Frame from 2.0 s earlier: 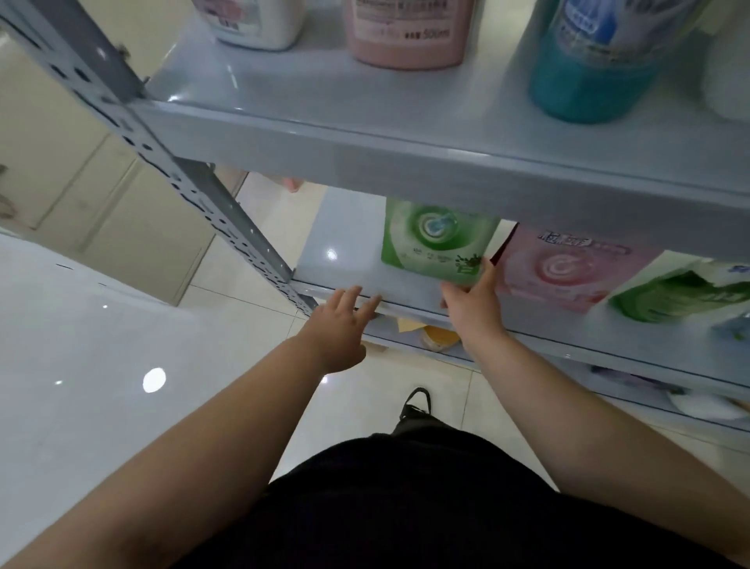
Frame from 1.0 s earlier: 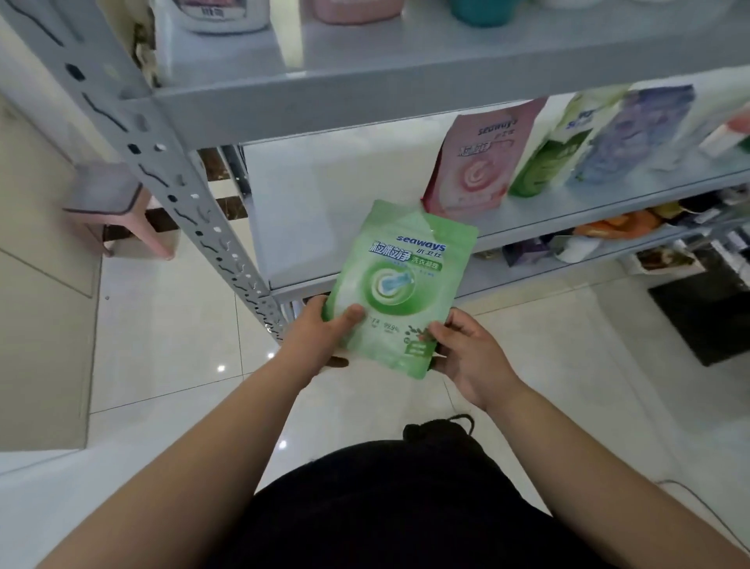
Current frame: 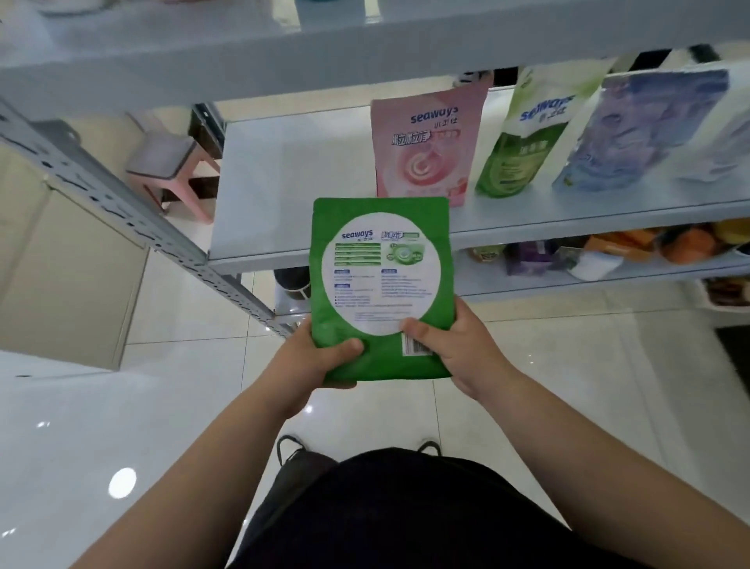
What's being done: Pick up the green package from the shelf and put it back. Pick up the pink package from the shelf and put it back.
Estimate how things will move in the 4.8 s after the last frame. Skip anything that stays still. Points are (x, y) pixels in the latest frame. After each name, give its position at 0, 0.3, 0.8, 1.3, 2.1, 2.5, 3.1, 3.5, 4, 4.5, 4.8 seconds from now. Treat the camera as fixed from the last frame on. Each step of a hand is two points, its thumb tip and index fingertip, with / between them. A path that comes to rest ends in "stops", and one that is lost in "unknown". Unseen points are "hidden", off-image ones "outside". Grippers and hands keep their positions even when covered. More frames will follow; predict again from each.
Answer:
green laundry pod pouch: (382, 287) (350, 277) (260, 241) (226, 247) (248, 233) (290, 173) (301, 182) (299, 176) (299, 169) stops
left hand: (361, 341)/(351, 314) (336, 347)/(319, 315) (298, 291)/(303, 302) (218, 283)/(268, 292) (242, 294)/(239, 263) (280, 221)/(276, 199) (286, 220)/(269, 220) (277, 235)/(270, 221) (300, 287)/(302, 268) (382, 206)/(361, 173) (391, 149)/(379, 150)
right hand: (400, 323)/(409, 293) (370, 328)/(371, 294) (308, 261)/(313, 265) (268, 292)/(286, 264) (277, 273)/(298, 258) (319, 213)/(330, 193) (338, 214)/(353, 205) (339, 221)/(350, 219) (359, 271)/(359, 273) (427, 264)/(425, 259) (462, 252)/(456, 248)

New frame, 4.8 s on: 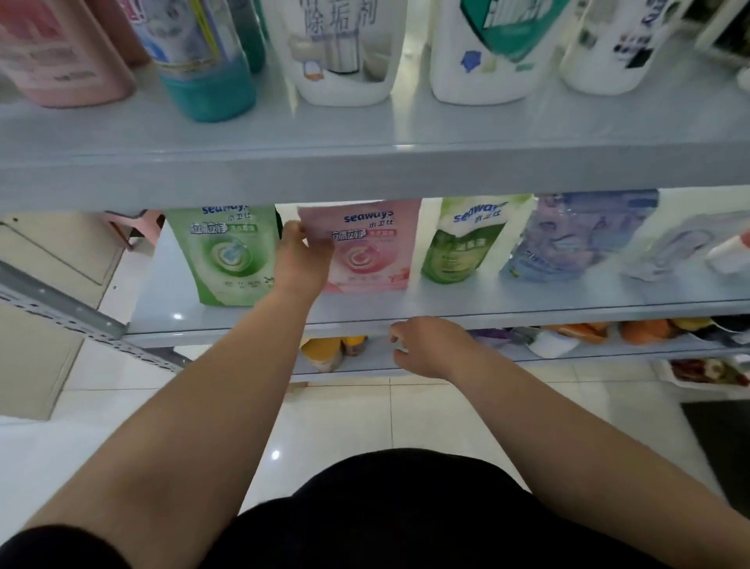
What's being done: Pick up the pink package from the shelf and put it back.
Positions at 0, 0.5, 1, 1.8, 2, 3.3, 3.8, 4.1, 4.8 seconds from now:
pink laundry pod pouch: (363, 246) (339, 295) (320, 382) (325, 439) (403, 449) (400, 410) (348, 366) (321, 355) (328, 341)
left hand: (326, 236)/(316, 235) (296, 288)/(299, 290) (269, 352)/(268, 357) (372, 461)/(375, 484) (435, 477)/(458, 482) (356, 412)/(359, 407) (333, 417)/(347, 413) (302, 394)/(340, 388) (292, 416)/(293, 378)
right hand: (397, 348)/(394, 339) (381, 334)/(397, 299) (353, 383)/(362, 359) (354, 465)/(350, 451) (429, 451)/(407, 421) (426, 406)/(417, 400) (374, 403)/(360, 389) (336, 401)/(350, 363) (350, 414)/(369, 371)

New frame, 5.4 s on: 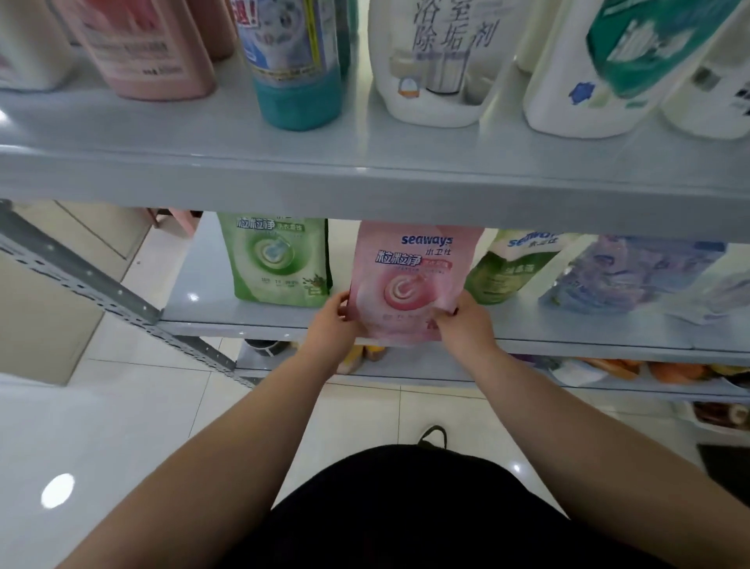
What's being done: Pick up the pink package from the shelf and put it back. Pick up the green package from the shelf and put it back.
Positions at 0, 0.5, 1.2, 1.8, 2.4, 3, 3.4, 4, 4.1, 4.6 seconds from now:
pink laundry pod pouch: (408, 279) (389, 270) (387, 263) stops
green and white disinfectant pouch: (516, 263) (516, 263) (516, 263) (516, 263) (527, 264) (550, 378) (493, 399) (549, 462) (572, 443) (617, 417)
left hand: (362, 322)/(360, 296) (363, 339)/(355, 305) (353, 373)/(357, 333) (456, 370)/(452, 331) (495, 276)/(489, 262) (495, 364)/(500, 365) (434, 378)/(451, 398) (516, 472)/(528, 482) (502, 427)/(523, 442) (607, 455)/(585, 436)
right hand: (434, 307)/(433, 300) (419, 317)/(420, 316) (421, 366)/(425, 344) (496, 415)/(494, 401) (563, 387)/(550, 374) (532, 375)/(519, 352) (513, 395)/(494, 385) (535, 455)/(524, 425) (551, 441)/(551, 397) (598, 375)/(569, 364)

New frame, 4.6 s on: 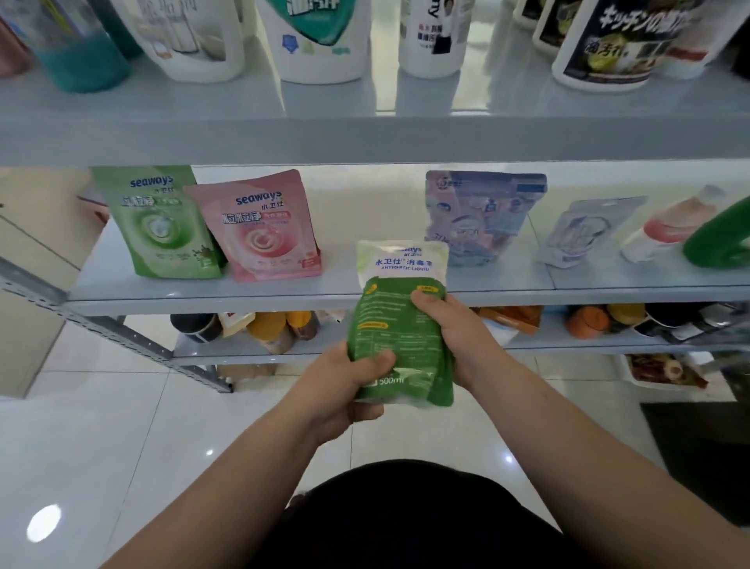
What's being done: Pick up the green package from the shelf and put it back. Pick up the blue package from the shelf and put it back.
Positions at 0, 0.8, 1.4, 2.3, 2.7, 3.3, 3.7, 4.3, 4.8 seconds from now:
green and white disinfectant pouch: (401, 321) (358, 333) (259, 327) (366, 245) (366, 221) (363, 219) stops
left hand: (400, 357)/(395, 348) (345, 386)/(366, 392) (228, 374)/(272, 368) (337, 296)/(341, 285) (326, 334)/(332, 289) (324, 341)/(333, 299) (344, 364)/(350, 334) (439, 282)/(423, 261) (460, 223)/(449, 222)
right hand: (406, 296)/(400, 295) (391, 282)/(348, 302) (293, 312)/(298, 295) (376, 259)/(385, 263) (379, 229)/(381, 232) (370, 235)/(380, 225) (392, 349)/(392, 349) (462, 349)/(458, 342) (521, 320)/(525, 323)

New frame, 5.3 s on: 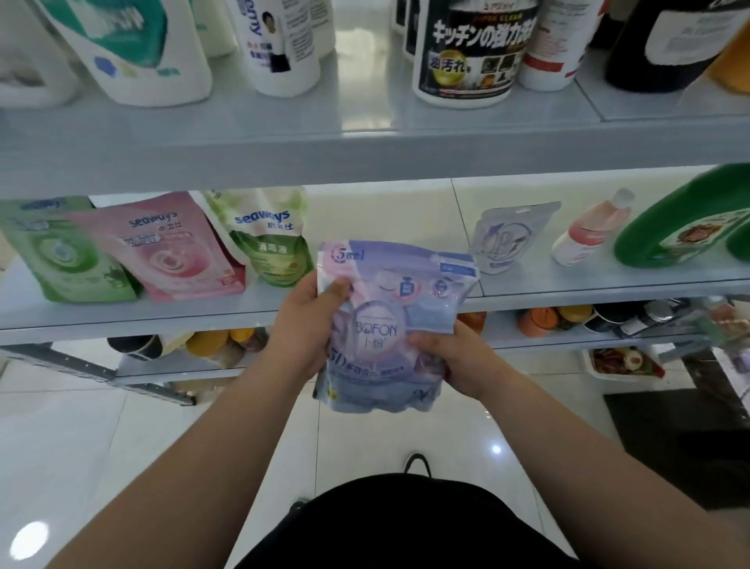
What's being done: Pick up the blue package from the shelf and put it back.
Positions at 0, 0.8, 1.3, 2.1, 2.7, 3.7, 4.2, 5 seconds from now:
blue and lilac pouch: (389, 326) (326, 378) (438, 382) (497, 387) (456, 344) (358, 331) (395, 264) (378, 239)
left hand: (346, 278)/(354, 277) (347, 447)/(354, 463) (397, 407)/(402, 390) (451, 374)/(456, 386) (411, 355)/(438, 361) (327, 367)/(334, 343) (370, 291)/(363, 281) (354, 343)/(345, 290)
right hand: (402, 339)/(392, 316) (347, 402)/(318, 406) (445, 389)/(467, 351) (529, 384)/(496, 382) (503, 360)/(479, 352) (380, 343)/(385, 327) (418, 280)/(414, 275) (388, 250)/(391, 237)

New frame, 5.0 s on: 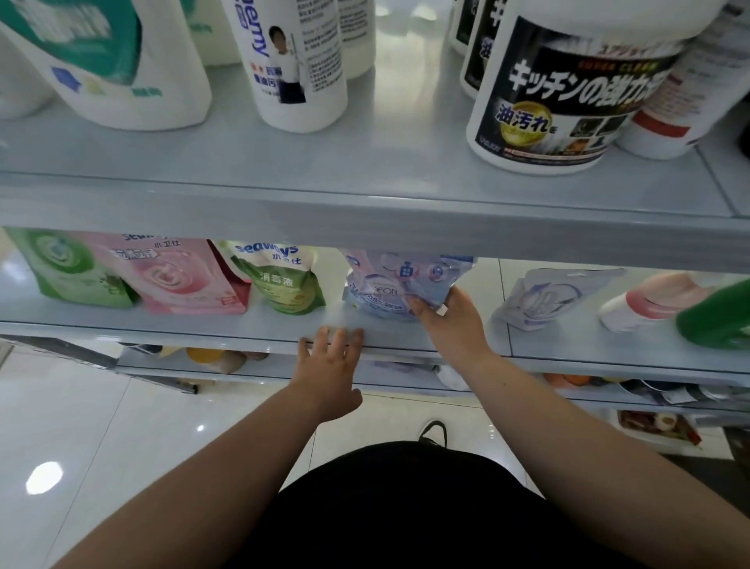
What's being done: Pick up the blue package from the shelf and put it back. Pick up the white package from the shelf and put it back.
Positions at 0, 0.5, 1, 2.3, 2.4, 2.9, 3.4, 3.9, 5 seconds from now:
small white pouch: (553, 298) (553, 298) (553, 298) (561, 357) (545, 368) (537, 438) (591, 461) (667, 450) (601, 388)
left hand: (358, 388)/(357, 326) (341, 401)/(353, 342) (404, 436)/(410, 398) (550, 363)/(523, 367) (513, 371)/(504, 380) (550, 495)/(561, 523) (588, 522)/(563, 460) (648, 476)/(648, 476) (546, 403)/(561, 407)
right hand: (410, 296)/(416, 284) (418, 343)/(430, 313) (476, 451)/(477, 434) (584, 392)/(563, 369) (566, 405)/(548, 376) (560, 480)/(534, 444) (600, 510)/(592, 453) outside/(669, 445) (638, 392)/(635, 388)

